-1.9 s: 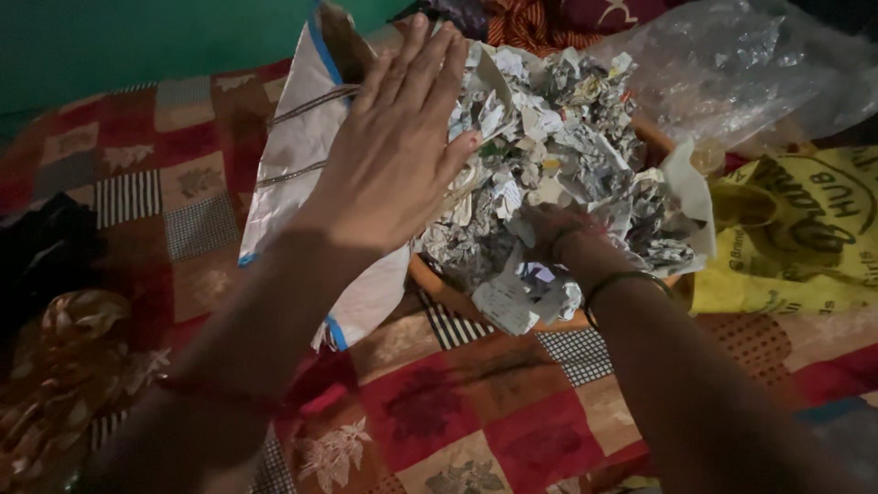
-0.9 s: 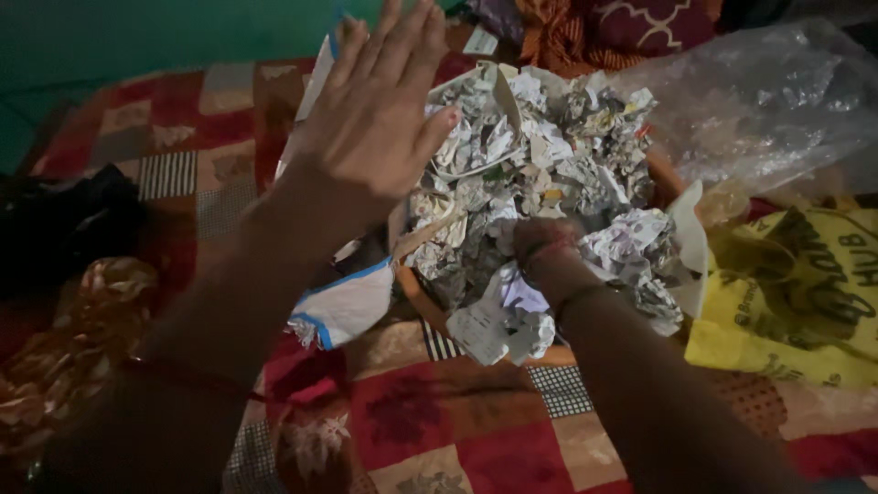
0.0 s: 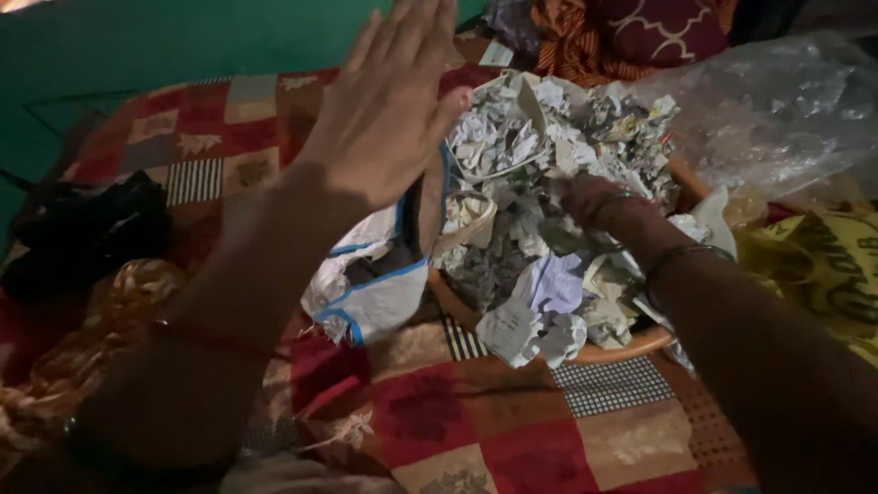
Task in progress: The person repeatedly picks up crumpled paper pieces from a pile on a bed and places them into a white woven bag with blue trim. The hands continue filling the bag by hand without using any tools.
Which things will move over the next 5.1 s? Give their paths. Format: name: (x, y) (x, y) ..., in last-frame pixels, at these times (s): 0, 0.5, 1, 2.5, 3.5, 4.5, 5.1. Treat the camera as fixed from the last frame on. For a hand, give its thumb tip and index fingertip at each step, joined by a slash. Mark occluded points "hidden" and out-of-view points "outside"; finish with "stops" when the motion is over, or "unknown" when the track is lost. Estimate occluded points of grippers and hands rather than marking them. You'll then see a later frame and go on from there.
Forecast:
white woven bag with blue trim: (377, 226) (377, 226) (377, 226) (377, 226) (377, 226) (377, 226) (369, 203)
white paper scrap: (560, 189) (533, 152) hidden hidden hidden hidden hidden
crumpled grayish paper wad: hidden hidden hidden (591, 184) (600, 164) (531, 132) hidden
left hand: (458, 94)/(443, 6) (459, 69)/outside (445, 31)/outside (450, 96)/(437, 19) (476, 133)/(463, 62) (451, 135)/(430, 60) (312, 104)/(272, 30)
right hand: (560, 206)/(561, 204) (559, 132)/(553, 117) (457, 139)/(440, 128) (574, 207)/(589, 161) (595, 170)/(611, 152) (518, 134)/(533, 113) (426, 254)/(432, 232)

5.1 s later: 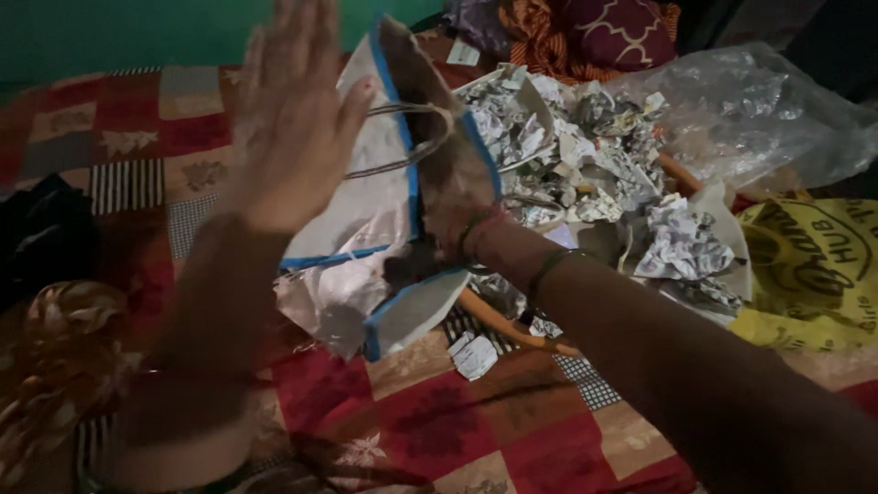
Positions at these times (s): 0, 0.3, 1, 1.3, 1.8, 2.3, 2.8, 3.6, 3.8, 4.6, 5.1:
white woven bag with blue trim: (388, 199) (380, 203) (388, 203) (388, 203) (388, 203) (388, 203) (388, 204) (381, 205) (381, 205) (369, 201) (375, 199)
lavender paper piece: (560, 240) (560, 240) (560, 240) (556, 259) (577, 200) (558, 139) (429, 245) hidden hidden hidden hidden
left hand: (363, 82)/outside (279, 92)/(214, 8) (309, 121)/(253, 41) (311, 152)/(253, 72) (308, 168)/(252, 100) (338, 138)/(285, 68) (306, 155)/(251, 81) (304, 155)/(249, 79) (302, 153)/(246, 77) (297, 139)/(246, 66) (320, 135)/(274, 64)
right hand: (437, 253)/(438, 229) (417, 297)/(419, 278) (532, 208)/(543, 157) (546, 287)/(548, 223) (572, 212)/(573, 196) (563, 118)/(542, 131) (450, 247)/(452, 240) (385, 298)/(382, 292) (391, 302)/(387, 281) (399, 168)/(395, 133) (380, 146)/(394, 101)

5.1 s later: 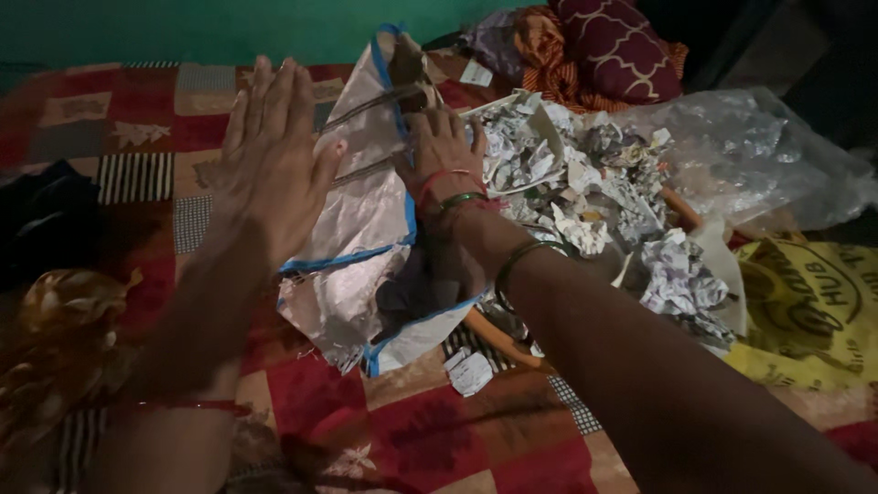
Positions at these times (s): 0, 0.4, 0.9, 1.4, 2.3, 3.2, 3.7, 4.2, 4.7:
white woven bag with blue trim: (386, 209) (404, 215) (404, 215) (404, 215) (404, 215) (386, 226) (368, 215) (367, 220) (395, 217)
handful of crumpled printed paper: hidden (512, 303) (512, 303) (510, 299) (567, 166) (417, 302) (406, 302) (393, 303) (393, 303)
left hand: (338, 142)/(298, 69) (367, 142)/(328, 67) (391, 151)/(358, 76) (414, 161)/(389, 87) (389, 156)/(358, 79) (323, 189)/(279, 112) (260, 202)/(196, 119) (297, 170)/(244, 92) (362, 156)/(321, 80)
right hand: (393, 156)/(411, 113) (399, 161)/(445, 96) (546, 229)/(556, 210) (512, 304)/(521, 281) (568, 181)/(592, 177) (447, 307)/(431, 278) (370, 267)/(356, 231) (359, 212)/(363, 189) (442, 181)/(438, 145)

